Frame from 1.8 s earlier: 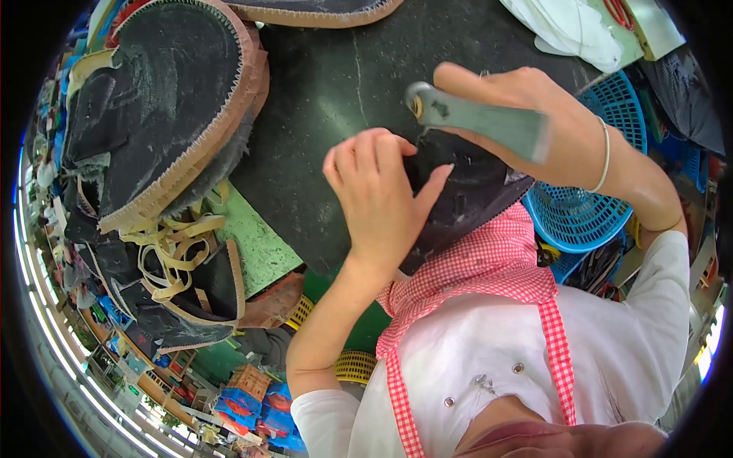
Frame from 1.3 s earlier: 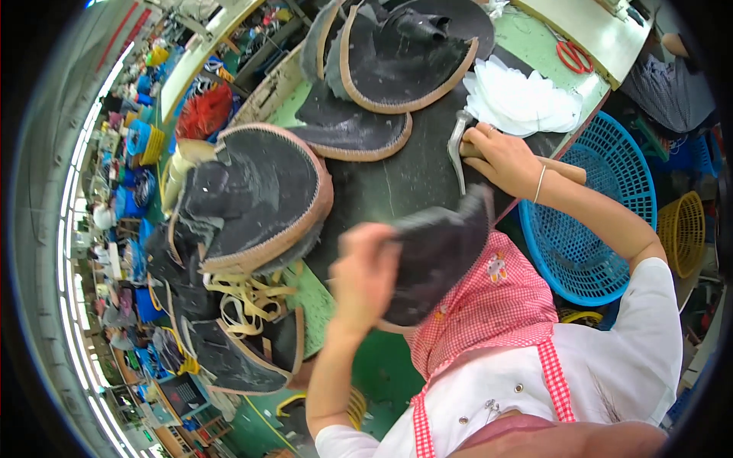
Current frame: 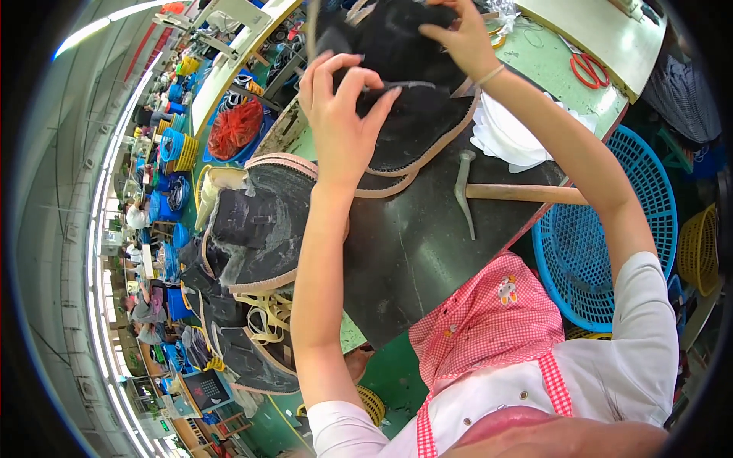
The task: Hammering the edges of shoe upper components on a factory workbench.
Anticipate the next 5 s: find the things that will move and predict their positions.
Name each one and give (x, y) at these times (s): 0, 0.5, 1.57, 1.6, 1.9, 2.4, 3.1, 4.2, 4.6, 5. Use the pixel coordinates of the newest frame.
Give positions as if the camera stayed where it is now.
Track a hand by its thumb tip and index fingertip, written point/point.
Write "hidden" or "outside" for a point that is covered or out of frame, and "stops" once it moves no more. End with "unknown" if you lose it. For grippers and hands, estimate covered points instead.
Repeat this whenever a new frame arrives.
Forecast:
metal hammer with wooden handle: (506, 192) (506, 192) (555, 189) (558, 193) (499, 287) (505, 263) (494, 249) (493, 262) (489, 248) (493, 260)
black shoe upper with tan trim: (410, 124) (493, 290) (499, 311) (500, 309) (470, 278) (462, 274) (463, 280) (463, 285) stops
black shoe upper with tan trim: (389, 40) (429, 71) hidden hidden hidden hidden hidden hidden hidden hidden
left hand: (391, 89)/(373, 86) (429, 251)/(418, 220) (479, 295)/(488, 282) (476, 290)/(486, 279) (448, 259)/(451, 241) (441, 256)/(440, 249) (443, 265)/(442, 256) (445, 272)/(440, 262) (449, 271)/(444, 267) (443, 280)/(436, 269)
right hand: (427, 29)/(434, 11) (481, 61)/(478, 49) (532, 212)/(527, 178) (535, 213)/(532, 177) (498, 290)/(485, 269) (489, 279)/(485, 256) (479, 261)/(468, 243) (483, 266)/(470, 247) (468, 261)/(464, 244) (486, 266)/(471, 247)

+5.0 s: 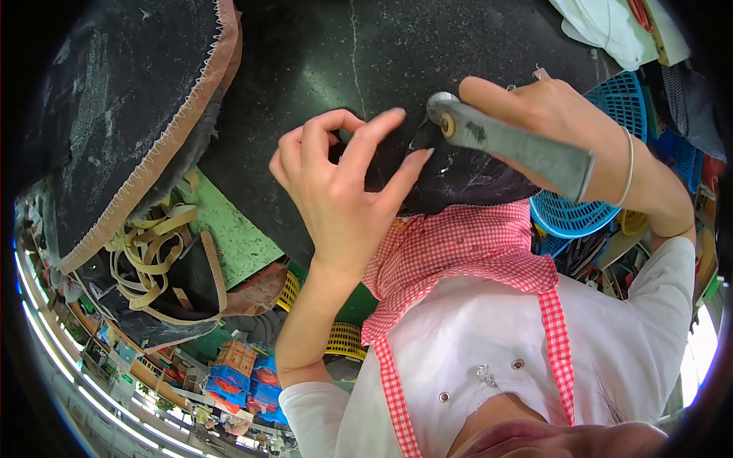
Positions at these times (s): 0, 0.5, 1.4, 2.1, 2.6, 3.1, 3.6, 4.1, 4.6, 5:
metal hammer with wooden handle: (504, 140) (528, 138) (503, 128) (554, 141) (581, 105) (535, 102) (501, 134) (506, 110) (507, 126) (516, 97)
black shoe upper with tan trim: (449, 172) (454, 175) (457, 176) (423, 190) (427, 179) (423, 181) (420, 191) (430, 192) (427, 195) (436, 192)
left hand: (407, 154)/(400, 136) (419, 157)/(418, 151) (407, 181)/(404, 166) (422, 85)/(426, 72) (410, 114)/(421, 105) (400, 117)/(407, 109) (394, 121)/(397, 109) (406, 133)/(409, 121) (405, 139)/(404, 118) (409, 138)/(408, 124)
right hand: (494, 147)/(479, 112) (480, 156)/(472, 122) (477, 148)/(444, 99) (528, 162)/(535, 134) (528, 130)/(526, 101) (495, 125)/(494, 100) (484, 148)/(480, 121) (478, 119)/(483, 89) (479, 137)/(486, 118) (478, 115)/(486, 97)

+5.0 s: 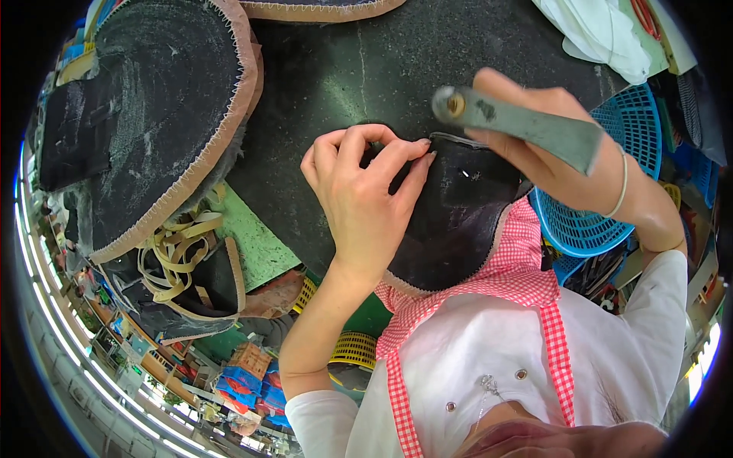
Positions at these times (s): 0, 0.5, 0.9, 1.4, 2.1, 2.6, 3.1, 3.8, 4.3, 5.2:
metal hammer with wooden handle: (512, 121) (482, 163) (471, 145) (546, 71) (557, 77) (557, 77) (557, 77) (606, 65) (523, 188) (530, 142)
black shoe upper with tan trim: (444, 210) (445, 214) (445, 213) (439, 219) (125, 110) (118, 91) (133, 97) stops
black shoe upper with tan trim: hidden hidden hidden hidden outside hidden (616, 288) (472, 222) (454, 174) (456, 166)
left hand: (419, 159)/(417, 146) (429, 160)/(422, 152) (422, 150)/(393, 132) (443, 195)/(432, 156) (154, 102)/(130, 74) (147, 43)/(119, 30) (565, 192)/(556, 108) (448, 165)/(459, 135) (425, 128)/(436, 112) (419, 142)/(423, 130)
right hand: (478, 139)/(484, 122) (488, 158)/(476, 134) (476, 136)/(472, 115) (481, 58)/(485, 36) outside unknown

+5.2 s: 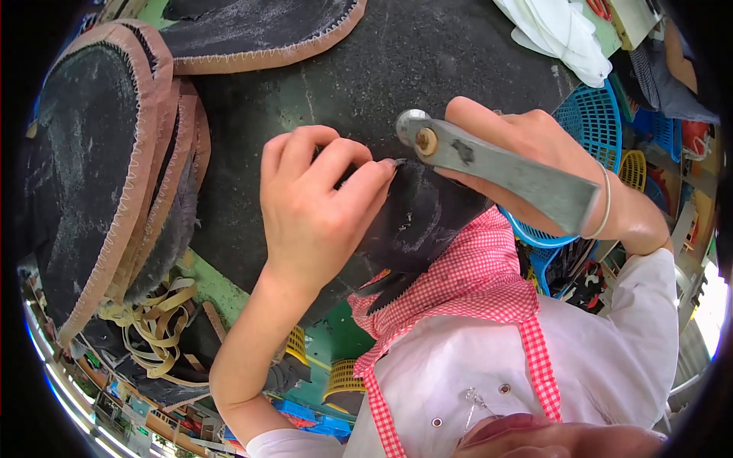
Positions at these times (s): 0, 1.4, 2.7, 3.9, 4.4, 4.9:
metal hammer with wooden handle: (493, 164) (459, 207) (465, 150) (456, 206) (498, 211) (496, 215)
black shoe upper with tan trim: (421, 215) (417, 239) (425, 240) (412, 273) (406, 247) (411, 234)
left hand: (378, 180)/(381, 170) (375, 188)/(375, 180) (391, 197)/(382, 196) (386, 224)/(381, 210) (384, 180)/(379, 167) (375, 155)/(358, 153)
right hand: (466, 194)/(455, 153) (467, 196)/(455, 167) (442, 187)/(442, 154) (443, 215)/(436, 187) (481, 228)/(486, 202) (488, 232)/(478, 202)

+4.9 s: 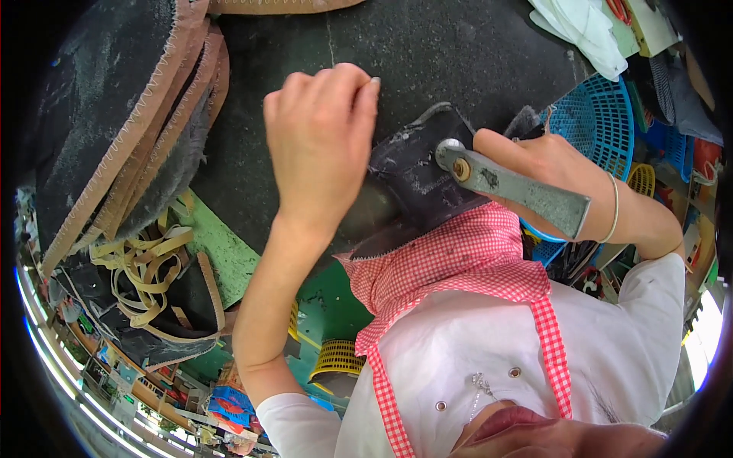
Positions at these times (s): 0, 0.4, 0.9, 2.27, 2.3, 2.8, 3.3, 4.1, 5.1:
metal hammer with wooden handle: (506, 183) (515, 126) (477, 155) (519, 136) (522, 135) (522, 139) (529, 85) (479, 151) (499, 97)
black shoe upper with tan trim: (421, 181) (438, 182) (428, 189) (431, 170) (429, 173) (436, 176) (438, 174) (411, 189) (441, 177)
left hand: (390, 112)/(374, 108) (398, 155)/(401, 139) (389, 158)/(393, 143) (397, 120)/(403, 102) (401, 121)/(407, 104) (415, 123)/(414, 97) (402, 136)/(415, 127) (380, 145)/(381, 133) (409, 150)/(403, 143)
right hand: (497, 200)/(489, 166) (496, 157)/(487, 126) (462, 164)/(461, 128) (495, 159)/(489, 138) (491, 157)/(486, 135) (491, 158)/(485, 137) (486, 120)/(480, 83) (479, 157)/(464, 127) (461, 130)/(463, 101)

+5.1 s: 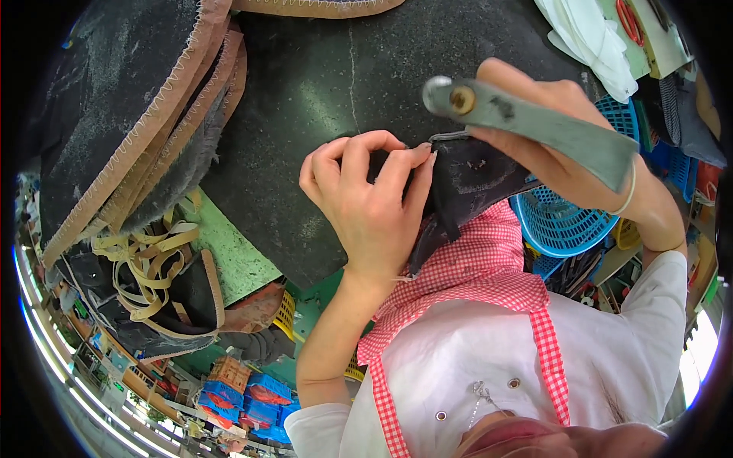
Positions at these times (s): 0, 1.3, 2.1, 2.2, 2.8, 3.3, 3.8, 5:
metal hammer with wooden handle: (521, 119) (486, 178) (533, 53) (556, 78) (543, 68) (543, 68) (543, 68) hidden
black shoe upper with tan trim: (452, 189) (450, 213) (455, 185) (381, 128) (121, 70) (132, 166) (118, 127) (54, 192)
black shoe upper with tan trim: (312, 5) (312, 5) (312, 5) (312, 5) (312, 5) (312, 5) outside (624, 253)
left hand: (425, 160)/(420, 153) (435, 168)/(429, 162) (419, 181)/(411, 137) (211, 134)/(163, 68) unknown
right hand: (480, 147)/(484, 118) (501, 171)/(472, 128) (505, 50)/(512, 28) (508, 52)/(514, 29) (491, 33)/outside outside outside (634, 97)/(651, 61)

